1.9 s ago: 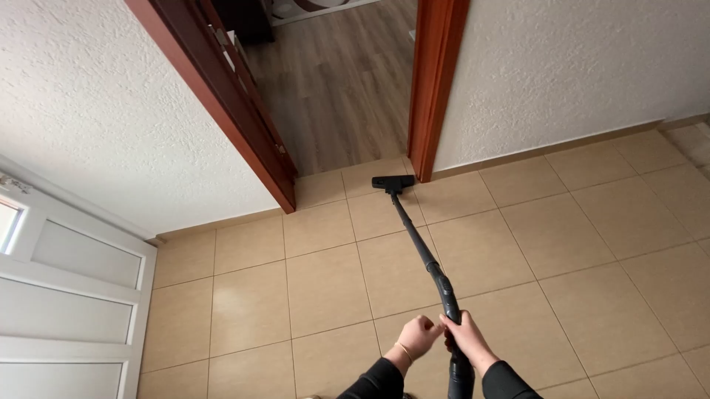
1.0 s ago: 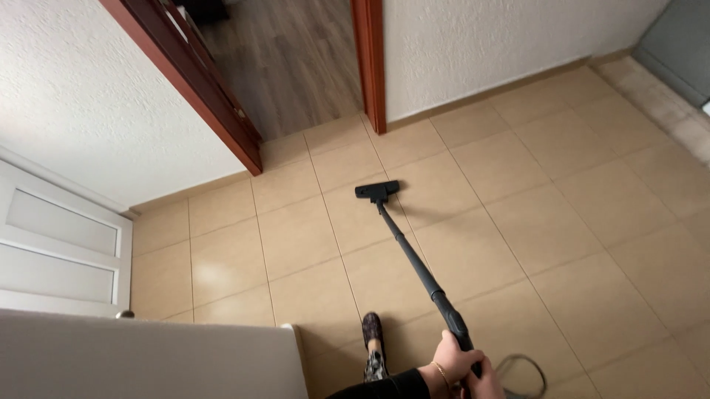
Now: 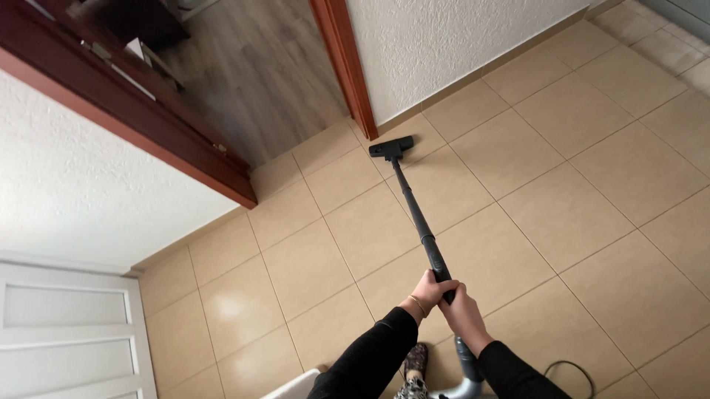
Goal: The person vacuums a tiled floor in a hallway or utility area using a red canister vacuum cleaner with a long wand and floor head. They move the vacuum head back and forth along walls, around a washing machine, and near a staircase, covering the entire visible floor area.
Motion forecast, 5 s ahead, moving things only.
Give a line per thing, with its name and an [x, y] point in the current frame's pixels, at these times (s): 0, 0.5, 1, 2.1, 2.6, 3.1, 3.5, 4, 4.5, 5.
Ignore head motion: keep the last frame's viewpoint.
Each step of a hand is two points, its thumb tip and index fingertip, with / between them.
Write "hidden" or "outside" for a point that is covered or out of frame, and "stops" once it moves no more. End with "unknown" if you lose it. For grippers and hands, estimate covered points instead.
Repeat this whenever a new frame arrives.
vacuum cleaner with black wand and floor head: [427, 236] [419, 212] [437, 269] [468, 315] [418, 216] [411, 142] [392, 122] [380, 105] [421, 42] outside
left hand: [459, 283]/[445, 280] [452, 249]/[444, 250] [472, 315]/[460, 313] outside/[485, 387] [427, 279]/[414, 271] [376, 225]/[382, 217] [356, 191]/[367, 185] [324, 160]/[336, 156] [370, 94]/[393, 76] [440, 37]/[444, 38]
right hand: [439, 297]/[450, 293] [452, 268]/[453, 263] [465, 342]/[471, 331] outside [402, 285]/[403, 285] [391, 179]/[393, 189] [359, 167]/[365, 174] [349, 136]/[354, 144] [396, 64]/[399, 75] outside/[461, 3]

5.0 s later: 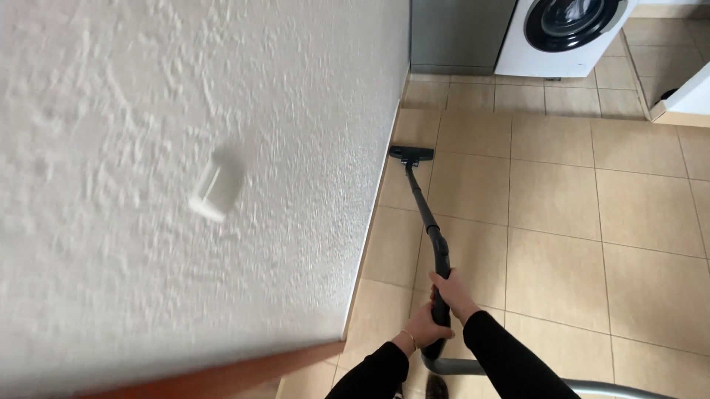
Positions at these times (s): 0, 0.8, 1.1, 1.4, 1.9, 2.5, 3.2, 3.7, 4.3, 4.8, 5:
vacuum cleaner with black wand and floor head: [434, 232] [415, 143] [418, 144] [426, 184] [448, 294] [457, 236] [466, 117] [491, 189] [601, 315] [561, 207] [543, 156]
left hand: [452, 335]/[445, 319] [421, 210]/[416, 204] [433, 209]/[427, 205] [440, 263]/[435, 259] outside [454, 340]/[452, 326] [475, 179]/[474, 168] [522, 280]/[521, 269] outside [594, 310]/[589, 278] [564, 246]/[553, 217]
right hand: [430, 271]/[436, 278] [403, 168]/[409, 175] [410, 167]/[416, 173] [419, 215]/[425, 221] [440, 356]/[454, 353] [445, 281]/[452, 283] [456, 135]/[472, 126] [491, 238]/[507, 217] outside/[626, 355] [564, 255]/[571, 235] [541, 194]/[554, 184]

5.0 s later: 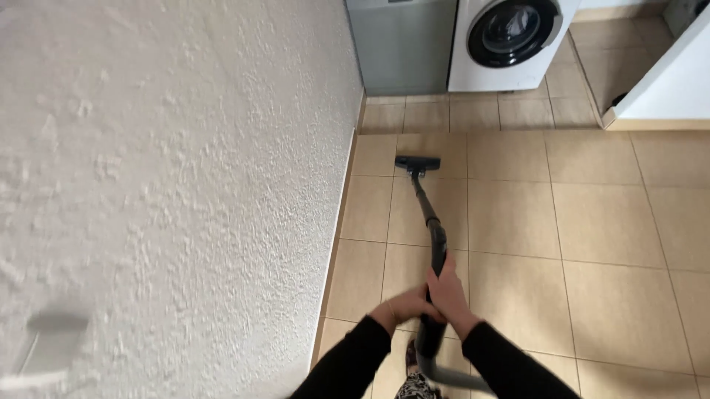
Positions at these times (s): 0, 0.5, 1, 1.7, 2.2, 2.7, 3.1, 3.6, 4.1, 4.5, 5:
vacuum cleaner with black wand and floor head: [434, 224] [439, 163] [487, 239] [589, 374] [543, 263] [534, 185] [561, 217] [702, 360] outside [704, 310] [623, 189]
left hand: [450, 326]/[452, 283] [459, 238]/[456, 216] [526, 337]/[521, 310] outside [577, 304]/[568, 311] [558, 203]/[540, 217] [594, 243]/[574, 256] outside outside outside [646, 221]/[610, 227]
right hand: [430, 267]/[450, 250] [434, 189]/[451, 171] [497, 290]/[507, 263] outside [562, 328]/[563, 306] [539, 236]/[553, 217] [573, 275]/[583, 252] outside outside outside [636, 259]/[648, 226]

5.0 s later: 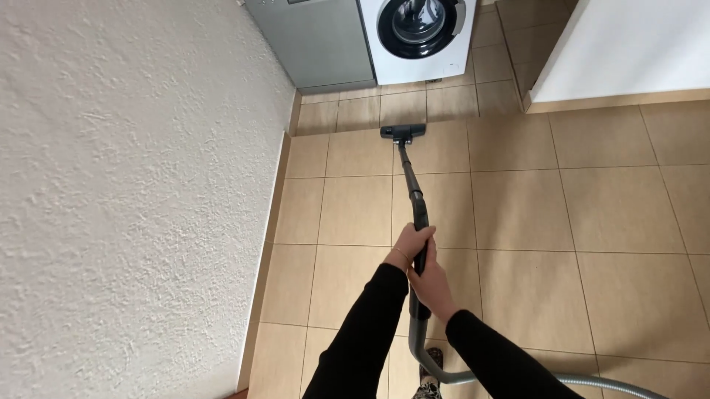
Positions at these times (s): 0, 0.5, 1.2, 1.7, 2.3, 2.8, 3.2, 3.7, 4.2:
vacuum cleaner with black wand and floor head: [417, 198] [447, 219] outside [580, 397] [540, 233] [546, 193] [601, 255] outside outside
left hand: [440, 228]/[426, 232] [469, 254]/[463, 256] outside outside [564, 275]/[553, 278] [570, 220]/[547, 225] [626, 295]/[605, 294] outside outside
right hand: [406, 269]/[429, 235] [450, 298]/[470, 260] outside outside [545, 319]/[571, 280] [562, 262]/[578, 224] [644, 355]/[654, 307] outside outside

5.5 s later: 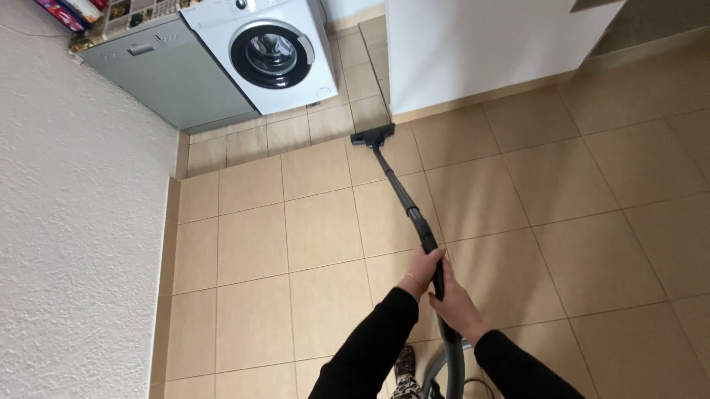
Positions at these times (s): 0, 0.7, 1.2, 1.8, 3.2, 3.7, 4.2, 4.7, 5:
vacuum cleaner with black wand and floor head: [415, 214] [547, 361] [551, 346] [466, 208] [591, 384] [550, 362] [457, 231] [414, 153] [398, 110]
left hand: [444, 249]/[441, 253] outside outside [495, 250]/[485, 250] outside outside [507, 270]/[496, 271] [452, 178]/[443, 185] [428, 135]/[423, 140]
right hand: [430, 294]/[445, 251] outside outside [481, 294]/[495, 252] outside outside [519, 330]/[509, 275] [452, 225]/[452, 182] [427, 169]/[428, 133]

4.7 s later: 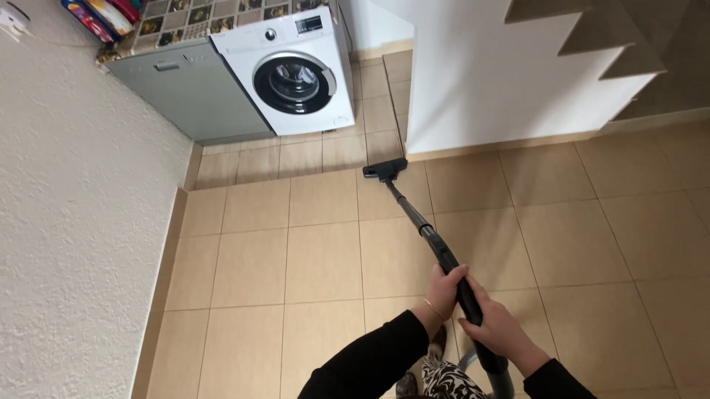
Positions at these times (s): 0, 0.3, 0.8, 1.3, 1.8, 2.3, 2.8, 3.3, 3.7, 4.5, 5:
vacuum cleaner with black wand and floor head: [428, 233] [416, 182] [395, 133] [374, 102] [389, 138] [414, 165] [390, 136] [384, 115] [422, 121] [461, 99] [408, 85]
left hand: [465, 265]/[454, 268] [444, 212]/[439, 215] [418, 162]/[412, 164] [395, 128]/[387, 131] [411, 163]/[408, 168] [446, 187]/[442, 195] [421, 153]/[418, 160] [413, 131]/[408, 140] [455, 138]/[454, 143] [498, 100]/[499, 107] [432, 91]/[434, 103]
right hand: [461, 321]/[465, 272] [440, 253]/[444, 212] [403, 193]/[417, 162] [378, 156]/[392, 127] [406, 192]/[413, 162] [464, 227]/[450, 186] [434, 185]/[424, 153] [423, 160]/[415, 130] [489, 155]/[459, 131] [545, 100]/[505, 97] [480, 73]/[445, 77]

